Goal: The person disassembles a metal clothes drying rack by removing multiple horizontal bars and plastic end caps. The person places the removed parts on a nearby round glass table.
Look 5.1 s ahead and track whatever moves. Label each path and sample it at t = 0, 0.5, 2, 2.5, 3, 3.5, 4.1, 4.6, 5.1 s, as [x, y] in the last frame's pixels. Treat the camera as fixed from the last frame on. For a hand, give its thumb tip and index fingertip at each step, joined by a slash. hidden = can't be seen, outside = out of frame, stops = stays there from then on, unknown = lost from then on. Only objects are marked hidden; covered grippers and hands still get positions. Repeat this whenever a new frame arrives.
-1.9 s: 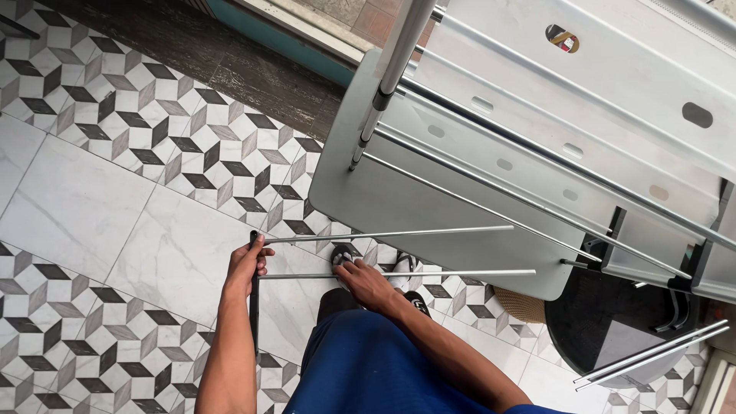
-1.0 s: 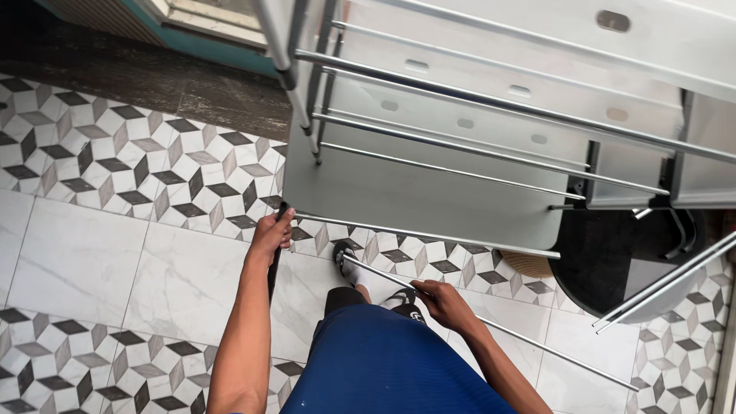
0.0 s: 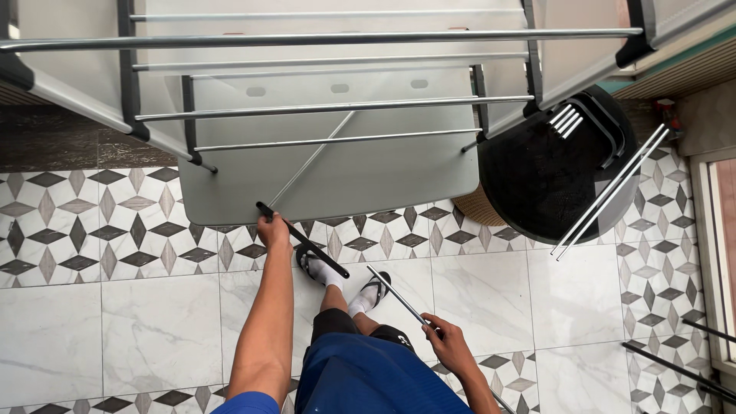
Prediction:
long silver metal rod: [443, 338] [457, 340] [451, 326] [442, 319] [469, 334] outside [723, 326] [675, 275] [656, 234]
black plastic end bracket: [304, 240] [292, 235] [317, 217] [306, 211] [302, 219] [302, 219] hidden hidden hidden
left hand: [276, 208]/[271, 210] [269, 212]/[252, 210] [276, 182]/[274, 181] [266, 172]/[261, 177] [383, 286]/[389, 280] [523, 400]/[529, 386] [627, 378]/[630, 375] [628, 337]/[620, 325] [625, 293]/[618, 282]
right hand: [423, 327]/[422, 315] [437, 328]/[436, 317] [433, 318]/[433, 309] [427, 309]/[427, 301] [473, 307]/[472, 295] outside [683, 358]/[672, 343] [656, 292]/[645, 285] [635, 253]/[626, 250]

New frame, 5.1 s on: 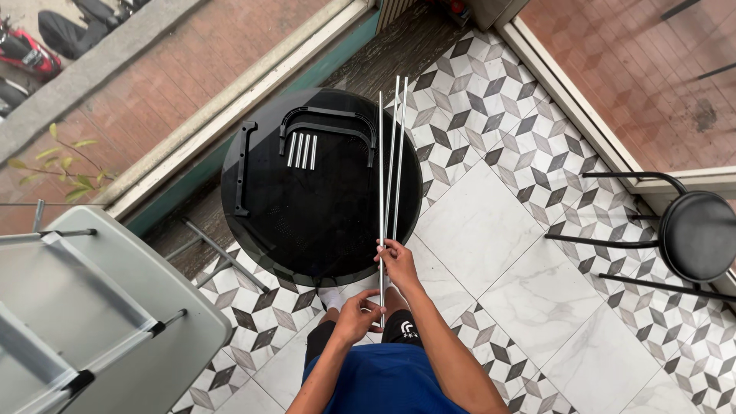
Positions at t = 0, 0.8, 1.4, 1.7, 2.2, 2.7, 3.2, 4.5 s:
long silver metal rod: [382, 213] [369, 173] [363, 166] [364, 164] [365, 164] [368, 166] [368, 164] [361, 270]
left hand: [384, 310]/[382, 293] [370, 275]/[367, 266] [365, 267]/[360, 260] [365, 266]/[360, 259] [364, 268]/[360, 260] [364, 269]/[360, 261] [363, 271]/[357, 262] outside
right hand: [378, 248]/[376, 244] [367, 234]/[369, 225] [363, 224]/[370, 215] [363, 223]/[370, 217] [379, 214]/[383, 212] [379, 218]/[387, 208] [380, 220]/[388, 210] [302, 401]/[297, 387]

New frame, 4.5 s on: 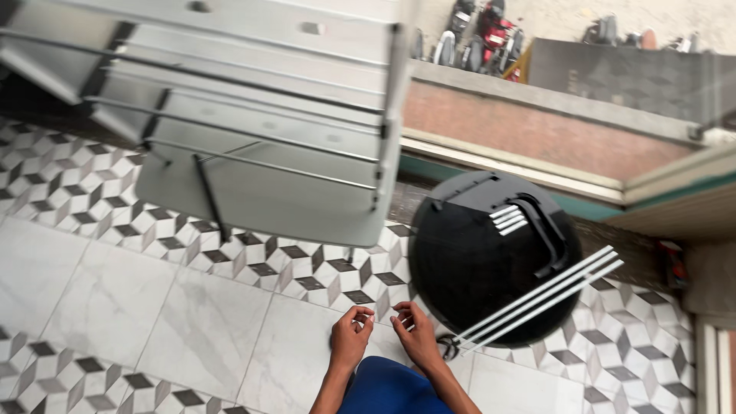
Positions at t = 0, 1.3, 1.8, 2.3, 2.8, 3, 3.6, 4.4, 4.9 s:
long silver metal rod: [233, 151] [233, 151] [233, 151] [230, 154] [169, 179] [153, 200] [118, 249] [190, 290] [209, 300]
black plastic end bracket: [210, 198] [210, 198] [201, 165] [156, 207] [41, 228] outside outside outside outside
left hand: [372, 317]/[371, 315] [174, 223]/[174, 220] [199, 193]/[178, 182] [150, 227]/[134, 217] [15, 219]/[24, 211] outside outside [30, 177]/[53, 173] [52, 190]/[75, 188]
right hand: [392, 319]/[396, 308] [204, 187]/[203, 177] [192, 144]/[178, 122] [152, 169]/[139, 167] [57, 221]/[46, 215] [44, 217]/[53, 216] [79, 240]/[94, 254] [163, 288]/[173, 306] [180, 300]/[194, 321]

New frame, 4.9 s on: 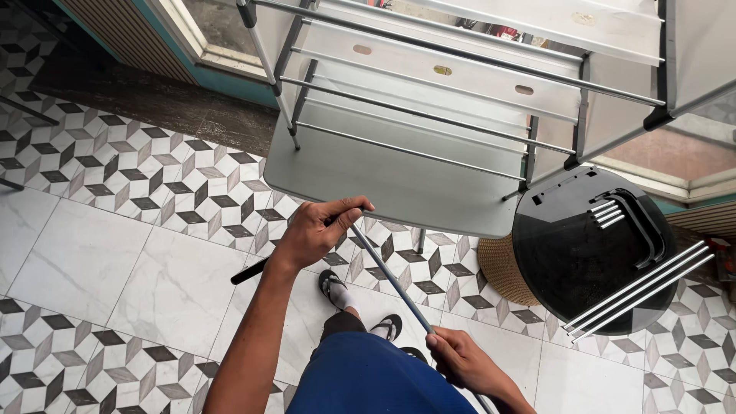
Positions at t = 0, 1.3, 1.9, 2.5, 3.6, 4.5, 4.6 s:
long silver metal rod: [428, 328] [440, 339] [480, 356] [513, 382] outside outside outside
black plastic end bracket: [294, 245] [335, 267] [393, 310] [432, 233] [407, 221] stops
left hand: [362, 211]/[370, 208] [356, 205]/[358, 186] [441, 288]/[447, 280] [467, 238]/[481, 231] outside outside outside
right hand: [430, 332]/[443, 357] [447, 347]/[451, 372] [492, 361]/[479, 381] [519, 389]/[498, 395] outside outside outside

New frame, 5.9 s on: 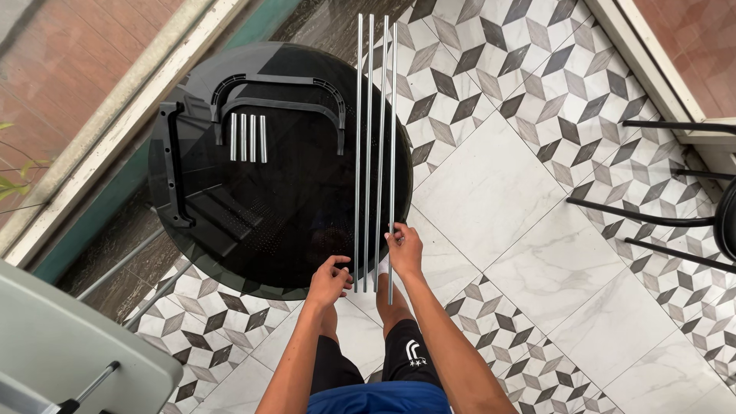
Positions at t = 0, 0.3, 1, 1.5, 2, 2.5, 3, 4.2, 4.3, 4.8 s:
left hand: [345, 270]/[348, 260] [344, 259]/[341, 245] [356, 235]/[350, 212] [356, 236]/[351, 212] [356, 237]/[350, 214] [343, 259]/[335, 237] [320, 326]/[321, 313] outside outside outside
right hand: [386, 236]/[392, 227] [384, 235]/[392, 221] [385, 231]/[392, 222] [384, 230]/[390, 221] [384, 231]/[391, 222] [384, 238]/[392, 225] [381, 281]/[384, 282] outside outside outside

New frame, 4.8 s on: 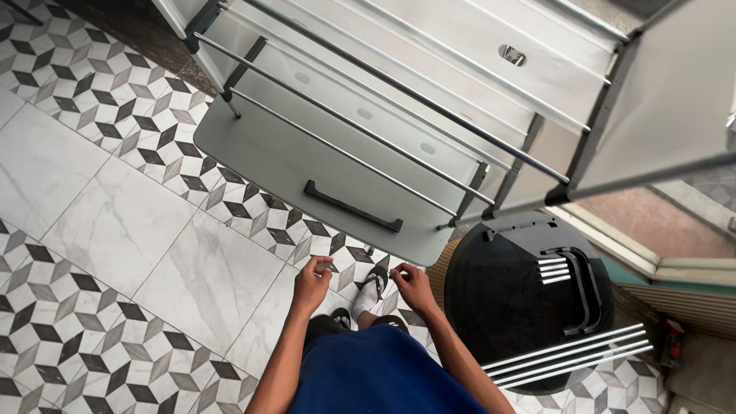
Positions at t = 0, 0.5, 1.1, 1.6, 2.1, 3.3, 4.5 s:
black plastic end bracket: [352, 209] [352, 209] [351, 194] [403, 247] [480, 317] [538, 226] [529, 205]
left hand: [327, 272]/[330, 261] [304, 178]/[286, 159] [308, 165]/[306, 170] [352, 227]/[355, 216] [416, 311]/[426, 301] [503, 242]/[502, 234] [495, 216]/[493, 211]
right hand: [392, 271]/[394, 277] [378, 194]/[388, 190] [396, 206]/[402, 209] [452, 274]/[460, 270] [547, 348]/[556, 348] [534, 229]/[534, 228] [521, 208]/[523, 208]

